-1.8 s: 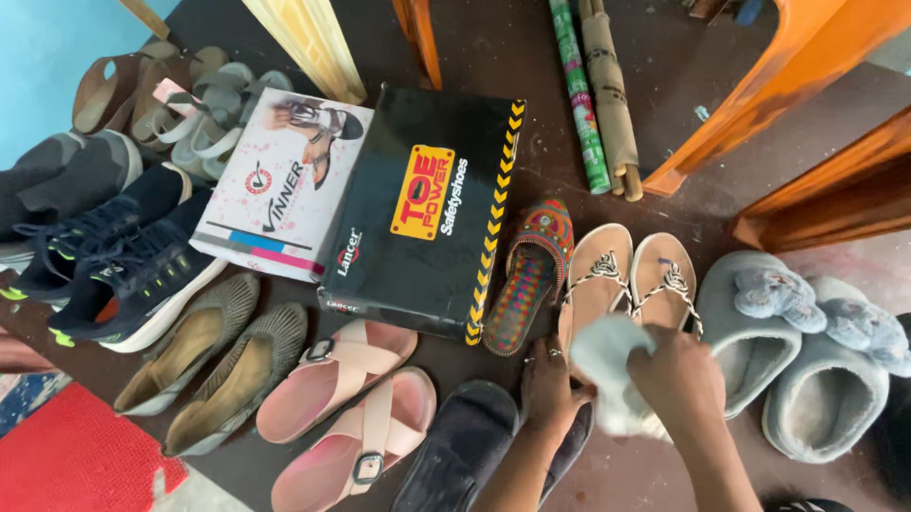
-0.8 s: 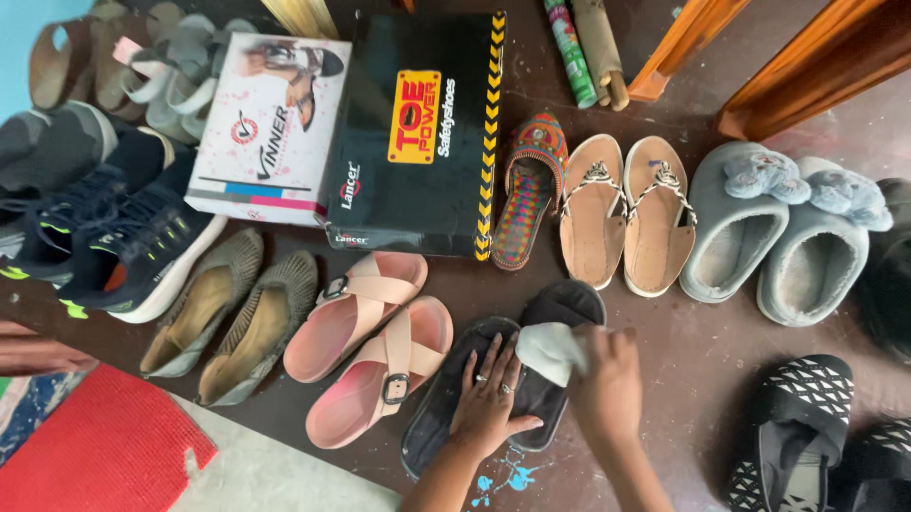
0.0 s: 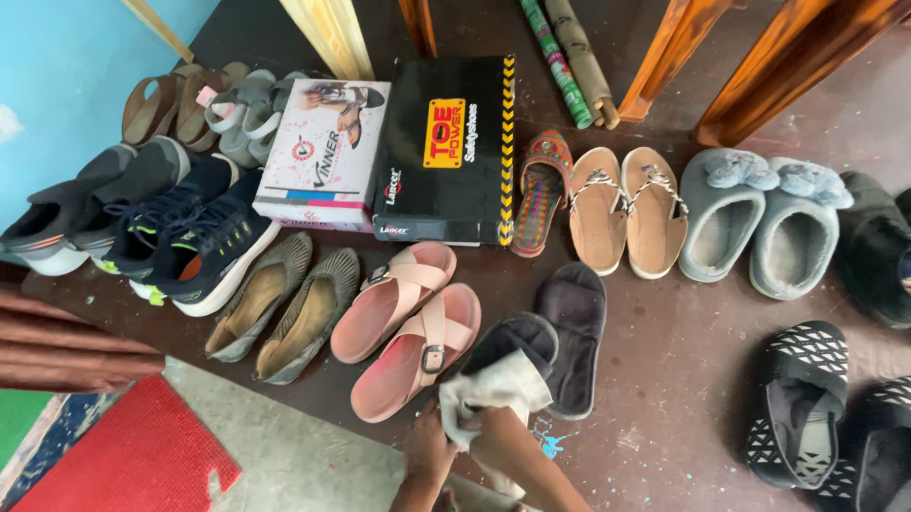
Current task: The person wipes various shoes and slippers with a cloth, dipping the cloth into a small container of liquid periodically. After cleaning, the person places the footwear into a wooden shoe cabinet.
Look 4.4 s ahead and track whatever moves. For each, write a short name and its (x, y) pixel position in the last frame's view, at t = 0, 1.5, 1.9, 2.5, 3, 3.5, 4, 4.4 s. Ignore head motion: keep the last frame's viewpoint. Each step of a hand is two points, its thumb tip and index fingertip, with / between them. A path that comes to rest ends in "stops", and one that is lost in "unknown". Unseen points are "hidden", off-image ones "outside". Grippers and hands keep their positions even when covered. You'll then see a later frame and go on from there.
pale wiping cloth: (492, 394) (359, 354) (360, 233) (344, 318) (301, 266) (252, 336) (246, 298) (321, 165)
left hand: (466, 437)/(449, 395) (370, 386)/(346, 334) (344, 345)/(321, 302) (340, 342)/(321, 306) (289, 375)/(265, 323) (261, 367)/(230, 321) (222, 349)/(197, 313) (272, 270)/(221, 225)
right hand: (489, 428)/(471, 396) (355, 368)/(376, 342) (348, 275)/(363, 253) (335, 314)/(355, 304) (272, 311)/(278, 283) (245, 333)/(262, 299) (225, 326)/(242, 308) (306, 205)/(319, 175)

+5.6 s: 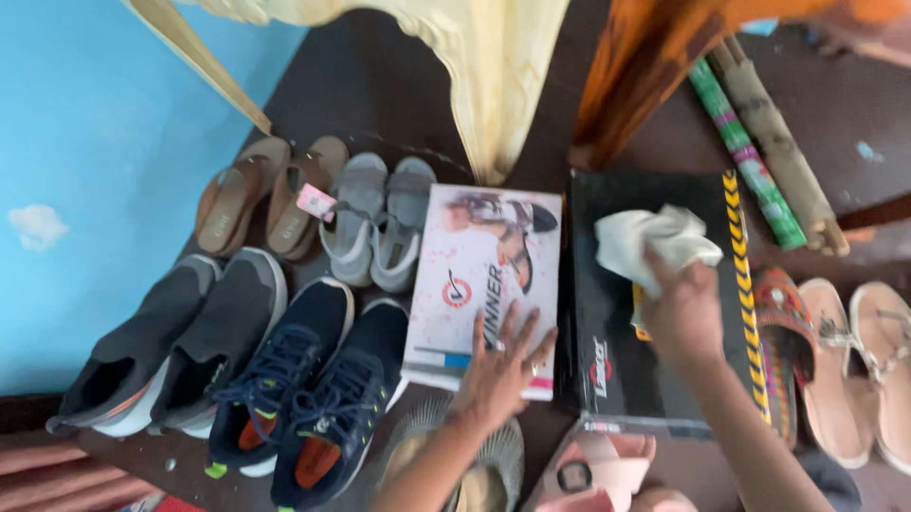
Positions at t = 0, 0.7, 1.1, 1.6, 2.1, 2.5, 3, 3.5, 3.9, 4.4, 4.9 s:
pale wiping cloth: (649, 245) (577, 286) (530, 319) (499, 332) (628, 357) (628, 361) (472, 342) (371, 344) (384, 358) (343, 319) (360, 341)
white Vinner shoebox lid: (484, 284) (516, 214) (497, 221) (482, 224) (479, 300) (467, 314) stops
left hand: (528, 411)/(553, 325) (499, 290)/(501, 204) (509, 284)/(508, 205) (523, 287)/(513, 200) (531, 410)/(543, 347) (536, 393)/(550, 354) (406, 456)/(340, 381) (408, 489)/(338, 408) (412, 475)/(338, 395) (384, 467)/(308, 408) (392, 466)/(310, 399)
right hand: (654, 302)/(652, 256) (573, 346)/(578, 312) (527, 326)/(532, 309) (520, 345)/(501, 321) (680, 384)/(671, 349) (687, 380)/(678, 348) (497, 367)/(502, 323) (391, 379)/(397, 337) (398, 388)/(397, 342) (355, 369)/(356, 325) (397, 376)/(379, 346)

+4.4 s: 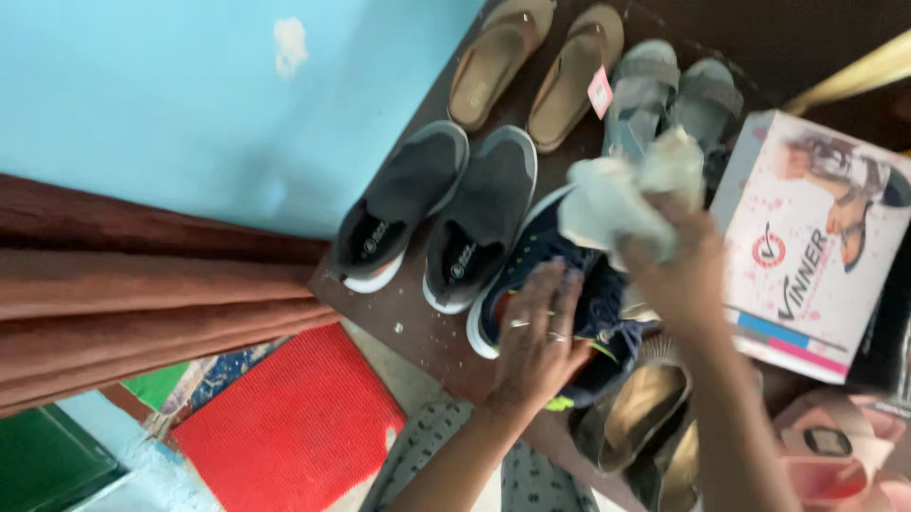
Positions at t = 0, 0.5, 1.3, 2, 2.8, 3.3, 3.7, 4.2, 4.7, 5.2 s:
pale wiping cloth: (626, 202) (586, 231) (485, 192) (595, 99) (497, 109) (570, 125) (582, 35) (550, 62) (626, 39) (718, 108)
left hand: (593, 352)/(566, 275) (601, 355)/(532, 270) (450, 198)/(512, 172) (445, 197)/(456, 208) (420, 160)/(449, 151) (450, 204)/(443, 216) (542, 106)/(506, 53) (531, 93)/(513, 51) (601, 112)/(586, 60) (644, 137)/(619, 87)
right hand: (622, 254)/(636, 212) (619, 277)/(605, 242) (519, 229)/(497, 184) (605, 138)/(614, 101) (497, 144)/(505, 104) (593, 142)/(598, 108) (585, 87)/(587, 49) (549, 86)/(552, 59) (611, 96)/(625, 65) (727, 94)/(732, 107)

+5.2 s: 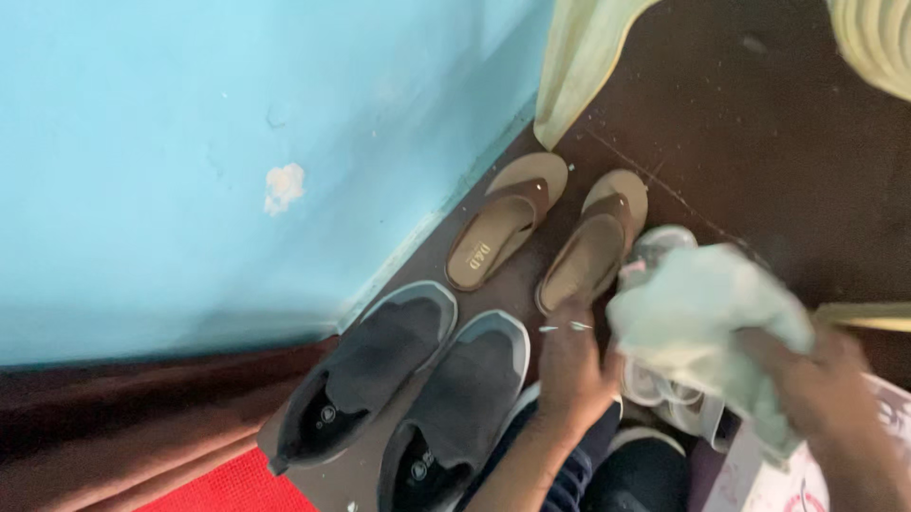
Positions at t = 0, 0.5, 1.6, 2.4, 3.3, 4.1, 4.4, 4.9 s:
pale wiping cloth: (700, 324) (676, 273) outside outside hidden hidden hidden hidden
brown flip-flop: (505, 220) (505, 220) (505, 220) (505, 220) (505, 220) (505, 220) (505, 220) (491, 202)
brown flip-flop with pink tag: (594, 242) (594, 242) (594, 242) (594, 242) (594, 242) (594, 242) (594, 242) (566, 213)
left hand: (614, 345)/(580, 285) (661, 341)/(651, 289) outside unknown
right hand: (710, 318)/(716, 319) (653, 291)/(685, 280) outside outside outside outside (480, 350)/(494, 345) (523, 265)/(577, 284)

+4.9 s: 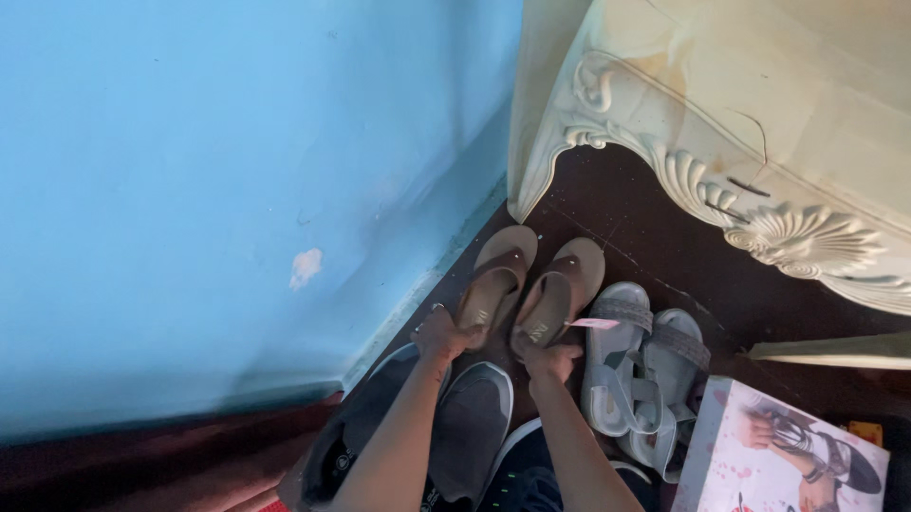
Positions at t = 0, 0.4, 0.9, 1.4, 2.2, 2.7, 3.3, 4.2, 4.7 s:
brown flip-flop: (492, 284) (512, 315) outside hidden hidden hidden hidden hidden hidden
brown flip-flop with pink tag: (557, 296) (565, 335) outside hidden hidden hidden hidden hidden hidden
left hand: (488, 328)/(446, 315) (521, 348)/(487, 326) outside unknown
right hand: (516, 332)/(561, 347) (541, 347)/(540, 345) outside unknown

